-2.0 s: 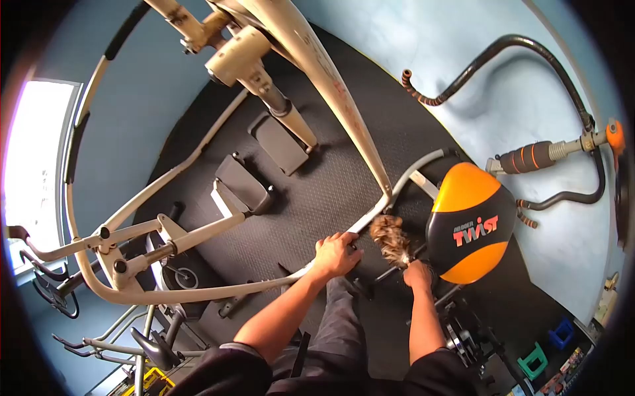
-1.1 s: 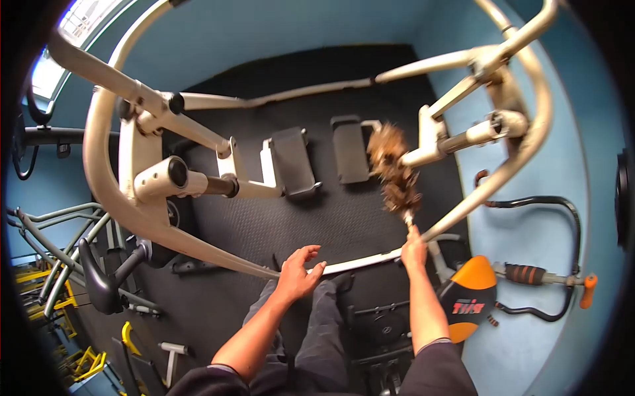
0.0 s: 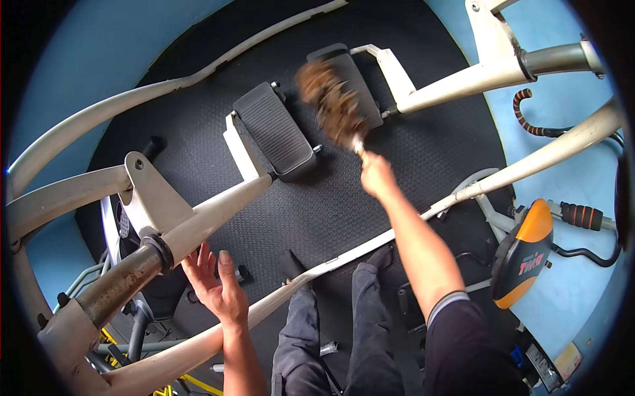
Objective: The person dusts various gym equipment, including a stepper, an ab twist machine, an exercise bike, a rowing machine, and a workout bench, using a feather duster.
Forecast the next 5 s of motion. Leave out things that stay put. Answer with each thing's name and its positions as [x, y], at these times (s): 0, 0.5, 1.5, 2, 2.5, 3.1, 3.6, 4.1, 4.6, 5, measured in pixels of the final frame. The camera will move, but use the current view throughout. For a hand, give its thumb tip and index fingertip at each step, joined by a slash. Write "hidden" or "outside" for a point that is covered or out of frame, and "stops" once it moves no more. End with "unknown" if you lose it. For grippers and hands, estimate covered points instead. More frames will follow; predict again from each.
brown feather duster: [335, 109] [303, 127] [303, 233] [472, 337] [586, 229] [599, 168] [587, 151] hidden [611, 262] hidden
left hand: [221, 258]/[180, 244] [226, 260]/[182, 243] [240, 321]/[205, 278] outside/[329, 381] [543, 319]/[544, 285] [600, 268]/[597, 239] [608, 198]/[601, 174] unknown
right hand: [365, 169]/[364, 162] [332, 191]/[331, 183] [336, 301]/[336, 294] [435, 376]/[431, 372] [545, 301]/[546, 291] [584, 231]/[582, 221] [580, 200]/[574, 193] [589, 297]/[595, 283] [585, 303]/[586, 297] [585, 320]/[587, 313]

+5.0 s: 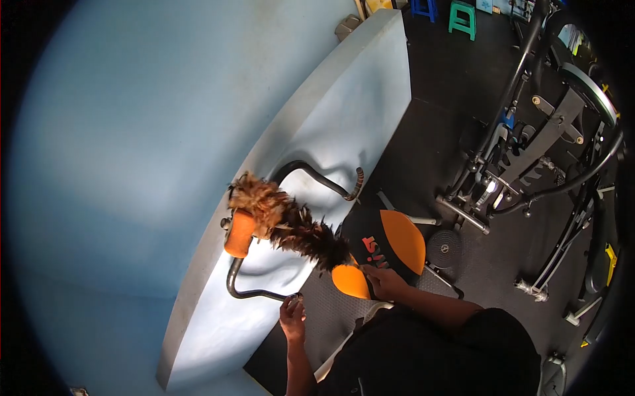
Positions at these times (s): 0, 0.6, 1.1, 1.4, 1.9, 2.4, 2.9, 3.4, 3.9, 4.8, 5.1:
brown feather duster: [296, 229] [346, 194] [363, 198] [374, 194] [388, 234] [383, 286] [436, 277] [404, 318] [439, 278] [413, 205] [402, 197]
left hand: [300, 305]/[291, 299] [339, 284]/[322, 271] [359, 289]/[345, 280] [368, 300]/[357, 293] [353, 319]/[344, 314] [350, 343]/[345, 335] [361, 342]/[355, 333] [368, 341]/[363, 330] [370, 336]/[363, 328] [409, 225]/[397, 214] [408, 227]/[397, 214]
right hand: [372, 277]/[365, 269] [376, 245]/[375, 243] [384, 230]/[385, 231] [401, 236]/[399, 235] [407, 283]/[405, 274] [414, 319]/[413, 308] [429, 328]/[431, 323] [438, 353]/[438, 346] [426, 320]/[425, 321] [434, 225]/[433, 226] [425, 214]/[425, 215]

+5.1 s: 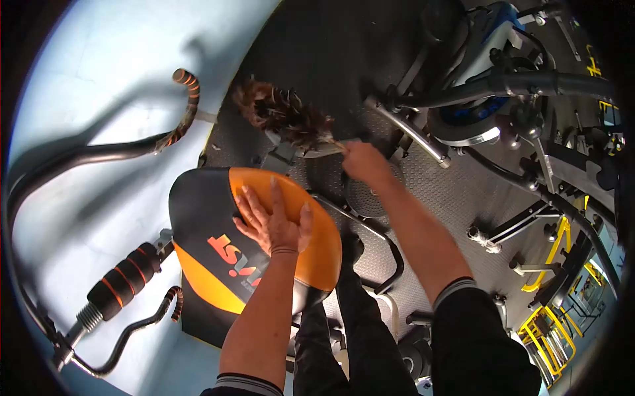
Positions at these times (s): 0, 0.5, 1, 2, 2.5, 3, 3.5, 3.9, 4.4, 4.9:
brown feather duster: [289, 118] [364, 195] [384, 268] [391, 277] [409, 306] [378, 212] [423, 149] [430, 158] [418, 152] [407, 170]
left hand: [304, 208]/[272, 181] [310, 211]/[276, 180] [304, 194]/[268, 172] [307, 191]/[274, 169] [306, 192]/[275, 169] [345, 241]/[348, 216] [345, 213]/[344, 185] [344, 214]/[342, 187] unknown
right hand: [346, 160]/[346, 159] [369, 265]/[368, 263] [358, 313]/[355, 312] [369, 329]/[368, 326] [373, 354]/[373, 351] [382, 269]/[381, 263] [419, 204]/[416, 200] [419, 201]/[419, 201] [413, 206]/[410, 204] [397, 217]/[395, 214]

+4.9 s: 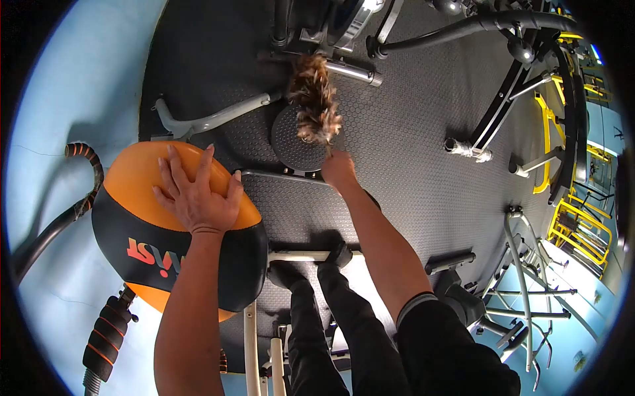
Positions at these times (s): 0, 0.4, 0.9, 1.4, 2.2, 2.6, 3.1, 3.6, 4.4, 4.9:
brown feather duster: [316, 104] [282, 114] [318, 101] [366, 121] [441, 85] [446, 74] [520, 89] [578, 148] hidden hidden
left hand: [228, 178]/[209, 148] [229, 178]/[210, 149] [230, 177]/[210, 149] [235, 178]/[221, 153] [232, 178]/[220, 154] [229, 176]/[216, 153] [217, 161]/[196, 137] [454, 269]/[429, 234] unknown
right hand: [330, 161]/[329, 160] [318, 162]/[317, 160] [320, 157]/[316, 161] [347, 171]/[344, 171] [407, 152]/[403, 154] [408, 153]/[402, 154] [498, 203]/[486, 202] [559, 266]/[552, 269] [611, 213]/[603, 208] unknown

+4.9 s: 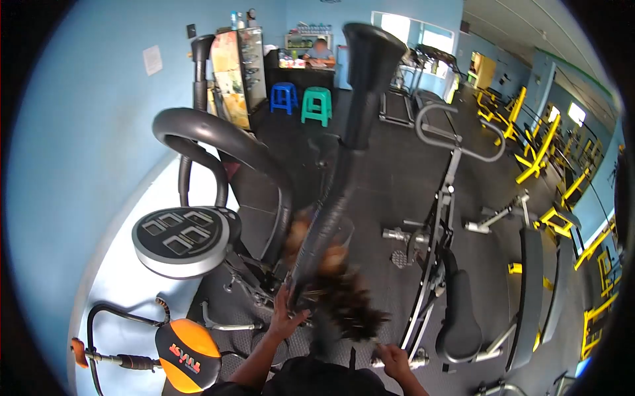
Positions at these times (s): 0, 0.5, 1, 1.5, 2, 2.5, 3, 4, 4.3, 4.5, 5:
brown feather duster: [339, 289] [340, 282] [306, 291] [406, 215] [309, 247] [285, 269] [253, 246] [218, 204] [232, 197] [230, 183] [206, 157]
left hand: [306, 312]/[282, 285] [304, 305]/[291, 290] [301, 317]/[293, 298] [307, 306]/[297, 293] [302, 293]/[295, 292] [306, 322]/[294, 309] [322, 263]/[288, 250] [311, 197]/[273, 222] [315, 198]/[288, 218] [316, 184]/[300, 194] [305, 182]/[292, 174]
right hand: [383, 348]/[383, 356] [418, 317]/[417, 316] [418, 302]/[419, 300] [403, 319]/[400, 311] [385, 287]/[385, 282] [336, 296]/[335, 297] [326, 255]/[327, 257] [276, 182]/[272, 179] [286, 168]/[283, 168] [297, 168]/[295, 170] [270, 162]/[271, 166]

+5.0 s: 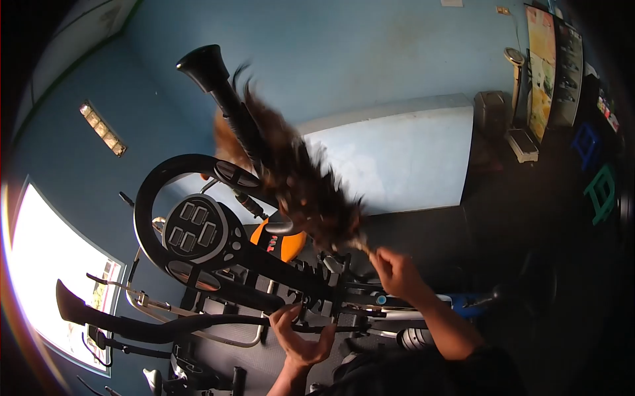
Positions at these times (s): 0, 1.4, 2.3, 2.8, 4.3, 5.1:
brown feather duster: [300, 185] [363, 261] [374, 296] [401, 285] [427, 324] [409, 340]
left hand: [328, 325]/[297, 309] [351, 305]/[331, 291] [365, 328]/[349, 322] [371, 334]/[358, 332] [371, 338]/[361, 339] [381, 376]/[364, 374]
right hand: [375, 257]/[378, 260] [385, 300]/[387, 304] [415, 324]/[418, 328] [442, 304]/[445, 308] [461, 319]/[466, 318] [443, 326]/[442, 322]

